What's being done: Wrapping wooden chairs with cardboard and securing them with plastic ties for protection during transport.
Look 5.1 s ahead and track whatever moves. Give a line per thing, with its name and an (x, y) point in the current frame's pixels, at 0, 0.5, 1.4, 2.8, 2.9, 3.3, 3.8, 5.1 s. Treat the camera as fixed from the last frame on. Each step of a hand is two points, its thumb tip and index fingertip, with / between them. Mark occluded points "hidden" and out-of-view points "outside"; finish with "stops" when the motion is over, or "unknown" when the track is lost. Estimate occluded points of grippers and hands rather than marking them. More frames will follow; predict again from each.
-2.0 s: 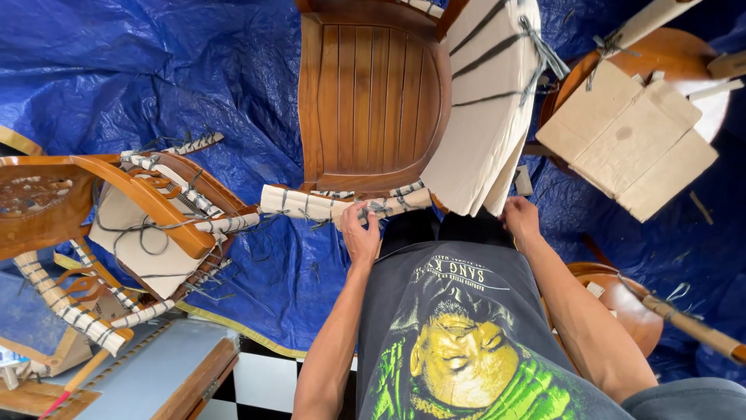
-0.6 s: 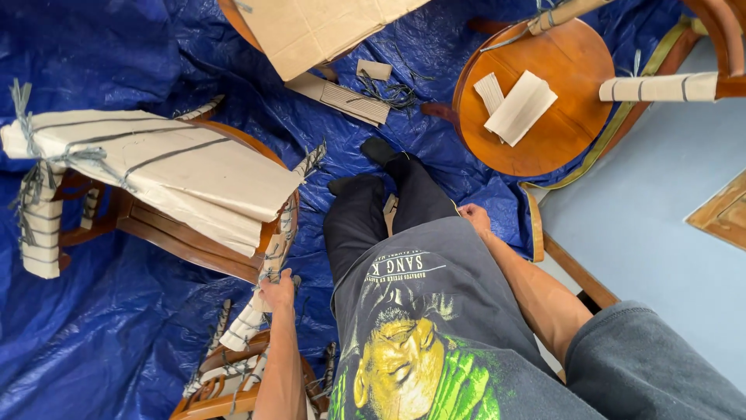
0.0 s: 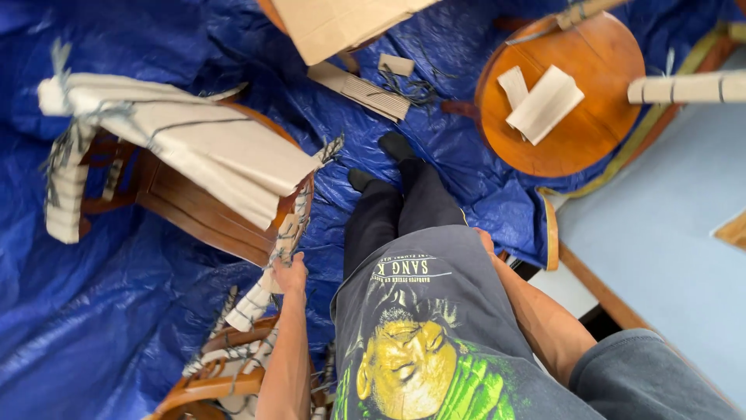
bunch of gray plastic ties: (236, 402) (236, 402) (236, 402) outside outside (133, 383) (40, 337) (152, 187)
left hand: (301, 253)/(277, 257) (359, 275)/(355, 282) (343, 332)/(345, 336) outside outside outside outside (122, 298)/(126, 282)
right hand: (466, 232)/(462, 232) (427, 163)/(436, 163) (271, 340)/(268, 336) (213, 344)/(198, 336) (207, 364)/(197, 352) (251, 312)/(256, 307) (355, 195)/(356, 195) (275, 240)/(279, 238)

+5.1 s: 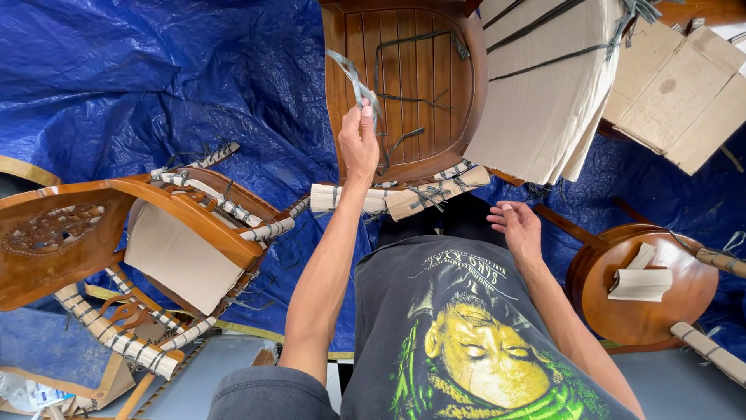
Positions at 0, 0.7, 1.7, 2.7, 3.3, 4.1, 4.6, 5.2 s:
gray plastic tie: (361, 91) (394, 119) (453, 148) (709, 157) (583, 115) (473, 78) (501, 83) (549, 85)
left hand: (365, 108)/(371, 98) (425, 146)/(427, 155) (417, 122)/(451, 115) (428, 123)/(434, 124) (473, 115)/(479, 97) (468, 99)/(458, 101) (489, 91)/(481, 88) (568, 105)/(566, 99)
right hand: (505, 204)/(498, 203) (470, 175)/(460, 177) (467, 171)/(457, 171) outside (558, 121)/(553, 127) (549, 125)/(549, 124) (613, 105)/(603, 104) (609, 98)/(597, 101)

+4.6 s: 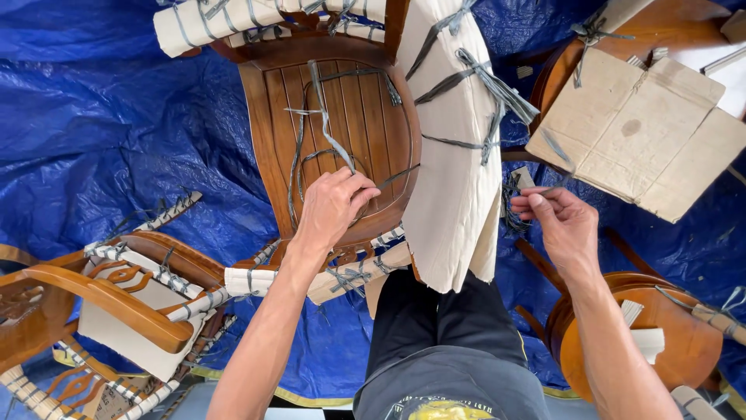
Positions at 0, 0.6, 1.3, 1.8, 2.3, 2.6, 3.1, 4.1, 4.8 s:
gray plastic tie: (394, 177) (437, 189) (437, 181) (491, 213) (484, 187) (490, 203) (479, 200) (479, 202) (505, 193)
left hand: (375, 192)/(367, 188) (457, 219)/(453, 210) (506, 218)/(565, 182) (498, 182)/(512, 174) (475, 191)/(466, 189) (476, 196)/(458, 198) (461, 188)/(473, 190) (424, 169)/(441, 192) (524, 215)/(515, 175)
right hand: (533, 196)/(524, 191) (512, 204)/(503, 202) (509, 206)/(510, 203) (503, 199)/(494, 200) (502, 198)/(495, 183) (502, 210)/(491, 190) (490, 210)/(498, 208) (507, 201)/(501, 199) (497, 208)/(497, 202)

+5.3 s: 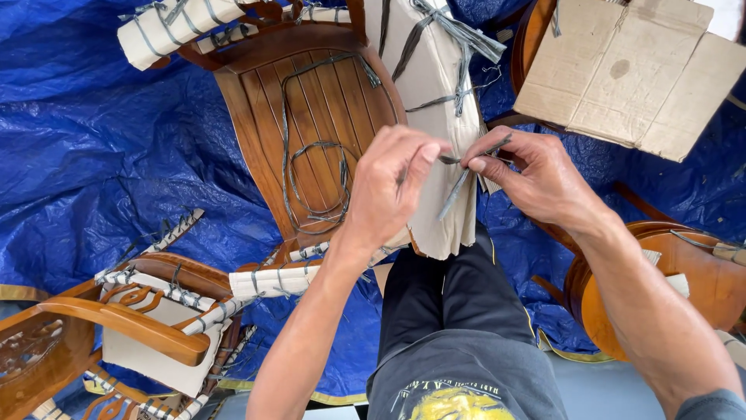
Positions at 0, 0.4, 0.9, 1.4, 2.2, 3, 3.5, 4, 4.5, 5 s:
gray plastic tie: (323, 144) (323, 144) (323, 144) (323, 144) (323, 144) (323, 144) (314, 136) (555, 265) (484, 220) (437, 190)
left hand: (437, 149)/(444, 150) (458, 164)/(459, 149) (453, 154)/(449, 146) (455, 156)/(452, 148) (380, 196)/(373, 183) (393, 202)/(374, 190) (367, 267)/(369, 258) (403, 314)/(411, 313) (397, 172)/(402, 163) (405, 174)/(413, 151)
right hand: (475, 159)/(469, 156) (480, 169)/(470, 159) (469, 149)/(481, 144) (469, 149)/(489, 151) (496, 224)/(499, 219) (484, 233)/(492, 222) (489, 226)/(471, 237) (718, 178)/(707, 182) (519, 211)/(527, 214) (510, 188)/(512, 193)

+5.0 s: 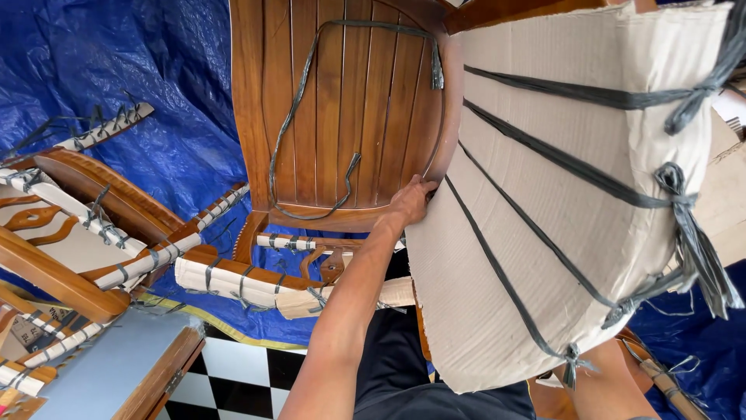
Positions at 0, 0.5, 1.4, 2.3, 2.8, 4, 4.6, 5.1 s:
gray plastic tie: (446, 241) (416, 191) (425, 262) (457, 305) (480, 342) (479, 321) (484, 328) (476, 316)
left hand: (417, 201)/(435, 177) (414, 195)/(399, 190) (422, 371)/(407, 359) outside outside/(520, 418) (505, 383)/(499, 383) (465, 387)/(471, 388) (437, 313)/(439, 334)
right hand: (511, 255)/(509, 258) (508, 257)/(502, 257) (533, 371)/(530, 363) (503, 411)/(513, 412) outside/(503, 413) (510, 399)/(517, 419) (546, 394)/(532, 385) (528, 384)/(522, 364)

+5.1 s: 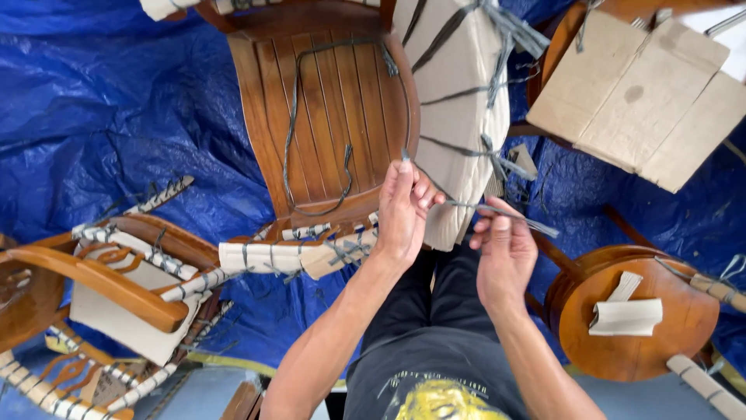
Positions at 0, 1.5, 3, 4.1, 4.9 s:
left hand: (402, 162)/(410, 179) (468, 216)/(468, 197) (460, 226)/(459, 215) (355, 201)/(347, 189) (375, 200)/(363, 188)
right hand: (502, 211)/(494, 200) (480, 200)/(487, 195) (469, 215)/(472, 205) (495, 217)/(494, 220) (475, 255)/(474, 251)

